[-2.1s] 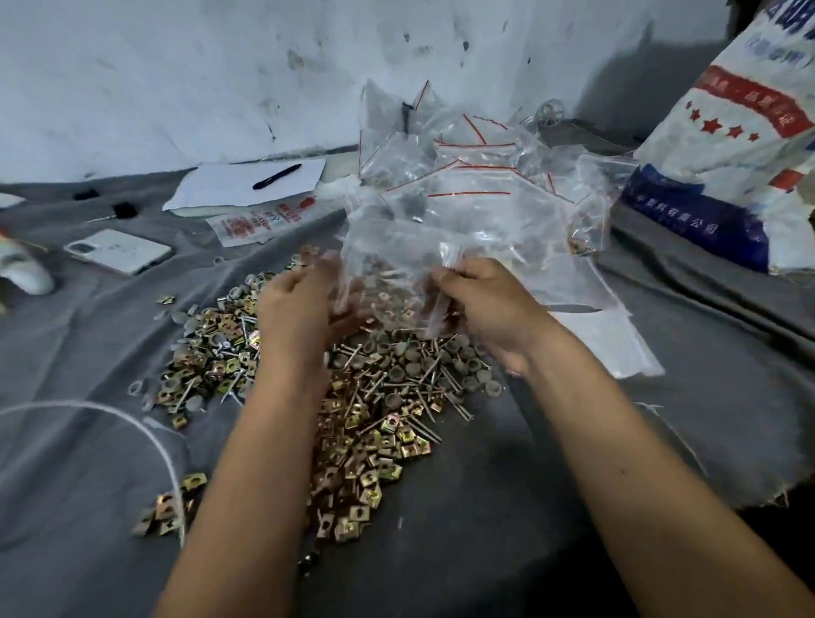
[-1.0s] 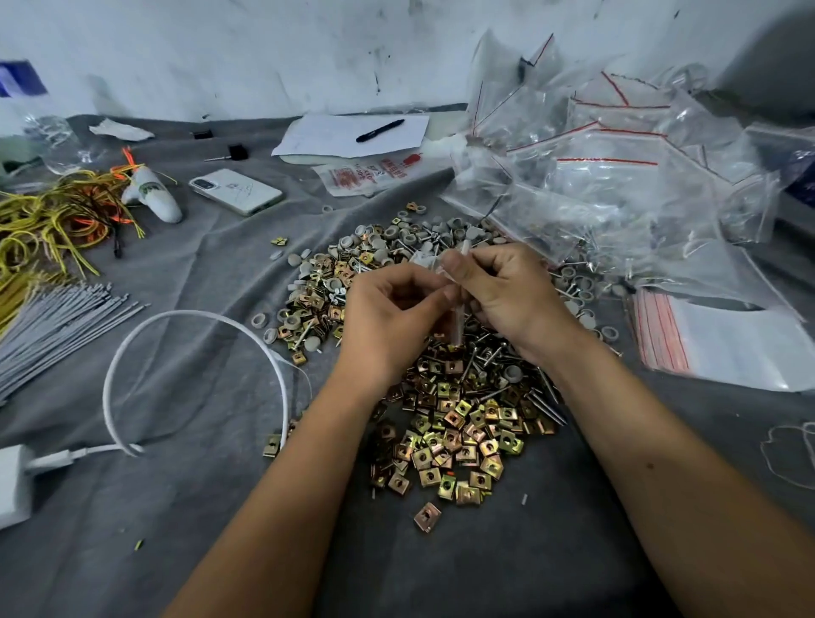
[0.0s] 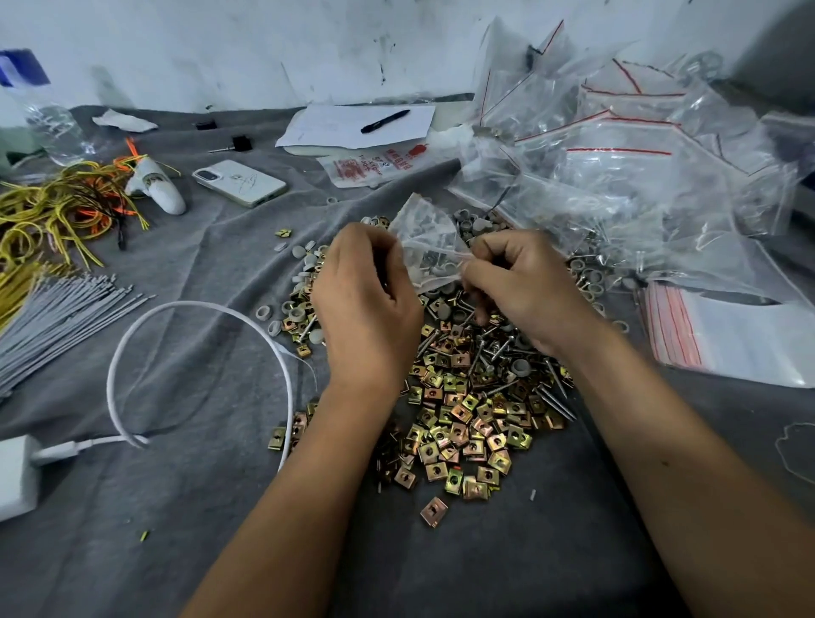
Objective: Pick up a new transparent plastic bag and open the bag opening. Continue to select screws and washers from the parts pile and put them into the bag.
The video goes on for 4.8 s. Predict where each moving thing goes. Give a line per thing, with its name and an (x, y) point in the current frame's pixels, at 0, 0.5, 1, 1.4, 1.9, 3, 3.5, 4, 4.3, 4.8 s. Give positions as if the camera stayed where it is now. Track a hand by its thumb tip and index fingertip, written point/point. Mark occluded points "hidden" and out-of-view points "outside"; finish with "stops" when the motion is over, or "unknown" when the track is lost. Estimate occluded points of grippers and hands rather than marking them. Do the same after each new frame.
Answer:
small transparent zip bag: (427, 242) (424, 235) (430, 228) (388, 258) (311, 281) (422, 268) (410, 246) (420, 270) stops
left hand: (379, 250)/(383, 253) (418, 260)/(412, 264) (422, 256)/(412, 258) (364, 256)/(369, 252) (382, 288)/(393, 292) (424, 273)/(425, 281) (414, 260)/(419, 264) (397, 263)/(402, 268) (406, 266)/(409, 273) (414, 268)/(415, 274)
right hand: (460, 268)/(481, 289) (464, 270)/(479, 257) (474, 252)/(492, 253) (463, 308)/(483, 303) (455, 326)/(479, 324) (440, 270)/(449, 253) (432, 283)/(431, 268) (446, 296)/(458, 292) (456, 295)/(464, 297) (435, 274)/(438, 256)

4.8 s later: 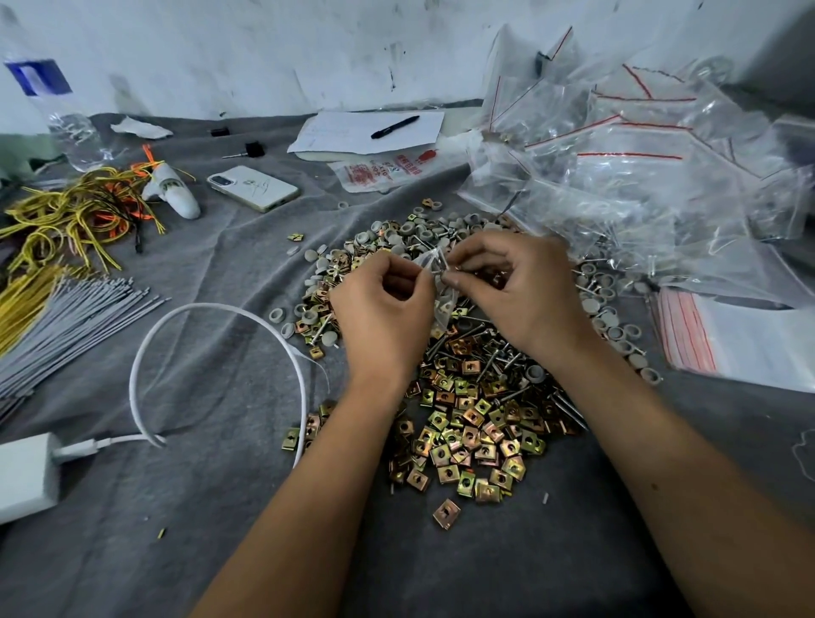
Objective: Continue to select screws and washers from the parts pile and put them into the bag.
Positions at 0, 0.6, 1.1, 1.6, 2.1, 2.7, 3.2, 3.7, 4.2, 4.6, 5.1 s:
small transparent zip bag: (436, 274) (422, 273) (409, 270) (429, 268) (423, 268) (417, 270) (432, 268) (418, 261) (409, 266) (432, 265) (426, 255)
left hand: (425, 271)/(426, 278) (400, 267)/(404, 272) (388, 265)/(391, 269) (417, 267)/(418, 273) (403, 265)/(408, 272) (396, 266)/(398, 271) (422, 270)/(420, 276) (403, 264)/(405, 272) (397, 258)/(397, 266) (425, 267)/(424, 273) (422, 261)/(423, 269)
right hand: (446, 277)/(449, 259) (443, 293)/(459, 295) (429, 324)/(438, 320) (445, 288)/(451, 269) (451, 268)/(462, 265) (447, 280)/(447, 279) (466, 250)/(455, 241) (461, 264)/(463, 260) (462, 269)/(468, 273) (448, 283)/(457, 267) (445, 281)/(437, 267)

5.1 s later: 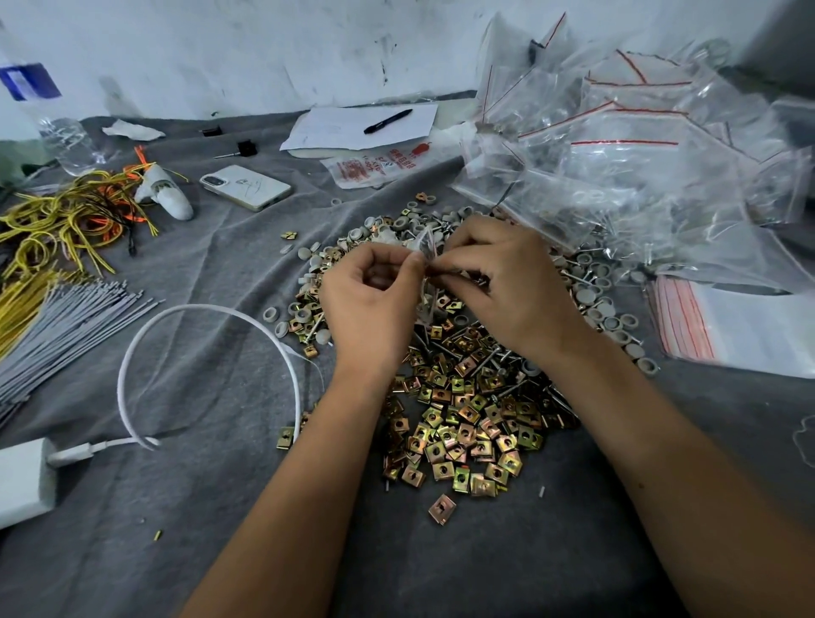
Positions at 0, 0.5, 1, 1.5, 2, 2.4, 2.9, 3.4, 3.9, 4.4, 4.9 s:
small transparent zip bag: (418, 250) (413, 266) (425, 266) (387, 254) (425, 258) (429, 270) (423, 266) (428, 264) (427, 265) stops
left hand: (415, 255)/(415, 263) (387, 260)/(390, 264) (407, 260)/(407, 265) (366, 245)/(368, 251) (422, 261)/(421, 265) (412, 257)/(413, 262) (399, 256)/(404, 260) (412, 256)/(411, 264) stops
right hand: (437, 275)/(430, 262) (440, 284)/(458, 286) (456, 269)/(467, 259) (446, 320)/(450, 310) (444, 250)/(447, 241) (437, 276)/(445, 255) (439, 305)/(449, 290) (438, 261)/(450, 253) (449, 257)/(458, 251) (447, 306)/(446, 275) (434, 279)/(446, 258)

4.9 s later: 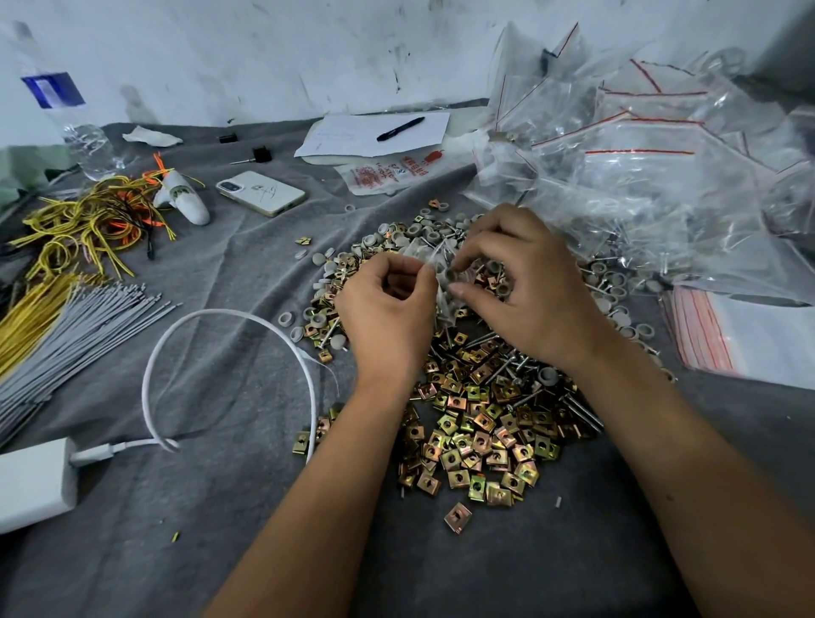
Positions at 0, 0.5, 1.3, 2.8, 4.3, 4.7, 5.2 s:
left hand: (426, 265)/(427, 272) (422, 263)/(424, 271) (427, 265)/(428, 271) (404, 254)/(406, 259) (418, 275)/(421, 282) stops
right hand: (449, 286)/(461, 266) (481, 263)/(483, 258) (453, 284)/(463, 265) (479, 242)/(477, 231) (497, 249)/(493, 257) (490, 284)/(488, 270) (464, 260)/(451, 242)

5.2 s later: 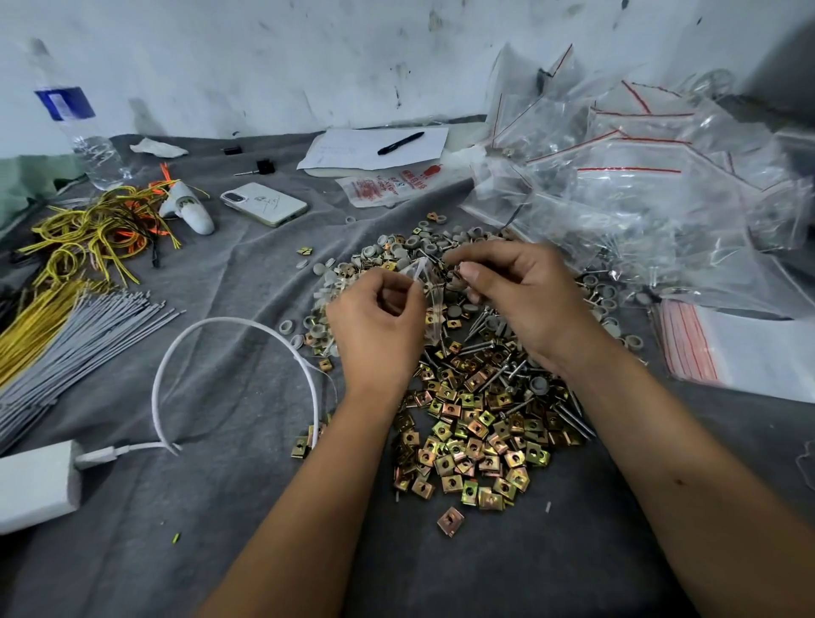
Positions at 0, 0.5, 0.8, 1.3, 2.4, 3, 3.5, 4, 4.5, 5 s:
small transparent zip bag: (428, 287) (428, 286) (423, 275) (426, 285) (402, 274) (403, 274) (405, 275) (385, 272) (375, 280) (372, 291)
left hand: (416, 284)/(419, 291) (419, 282)/(422, 286) (419, 284)/(422, 289) (405, 281)/(410, 286) (385, 271)/(389, 277) (386, 273)/(391, 277) (389, 274)/(395, 278) (434, 288)/(442, 275) (451, 300)/(453, 276) (457, 307)/(462, 294)
right hand: (460, 273)/(447, 255) (440, 293)/(451, 282) (441, 310)/(442, 298) (453, 290)/(448, 277) (462, 288)/(455, 283) (471, 284)/(481, 305) (460, 294)/(458, 302) (453, 286)/(445, 287) (450, 278)/(452, 304) (460, 292)/(474, 316)

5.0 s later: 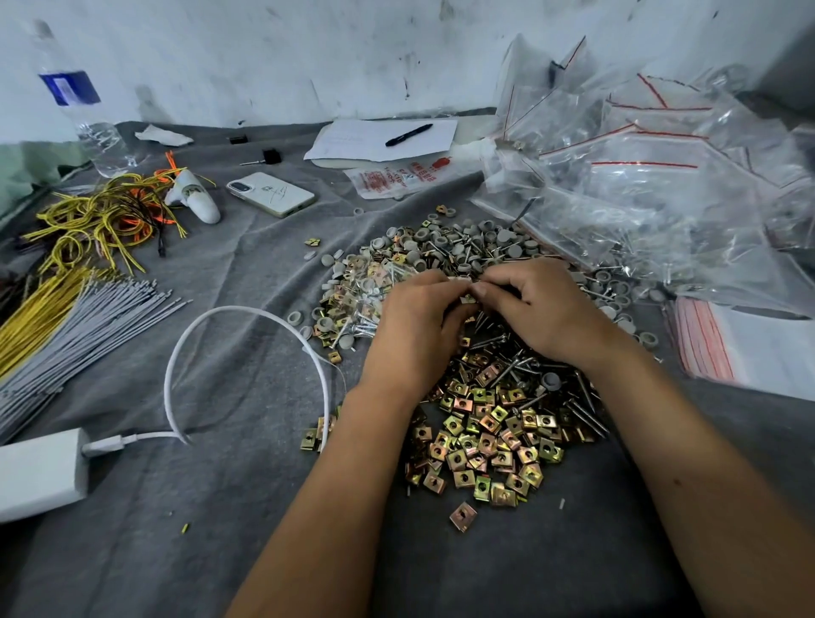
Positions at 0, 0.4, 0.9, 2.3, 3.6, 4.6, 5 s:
small transparent zip bag: (382, 283) (380, 278) (433, 294) (422, 272) (434, 278) (421, 265) (432, 268)
left hand: (469, 301)/(474, 288) (451, 293)/(455, 272) (414, 270)/(417, 258) (429, 287)/(434, 297) (423, 279)/(429, 278) (397, 270)/(401, 269) (408, 276)/(415, 274)
right hand: (472, 286)/(486, 310) (491, 279)/(501, 307) (454, 312)/(448, 296) (450, 275)/(442, 262) (454, 282)/(445, 272) (460, 324)/(465, 309) (469, 296)/(468, 285)

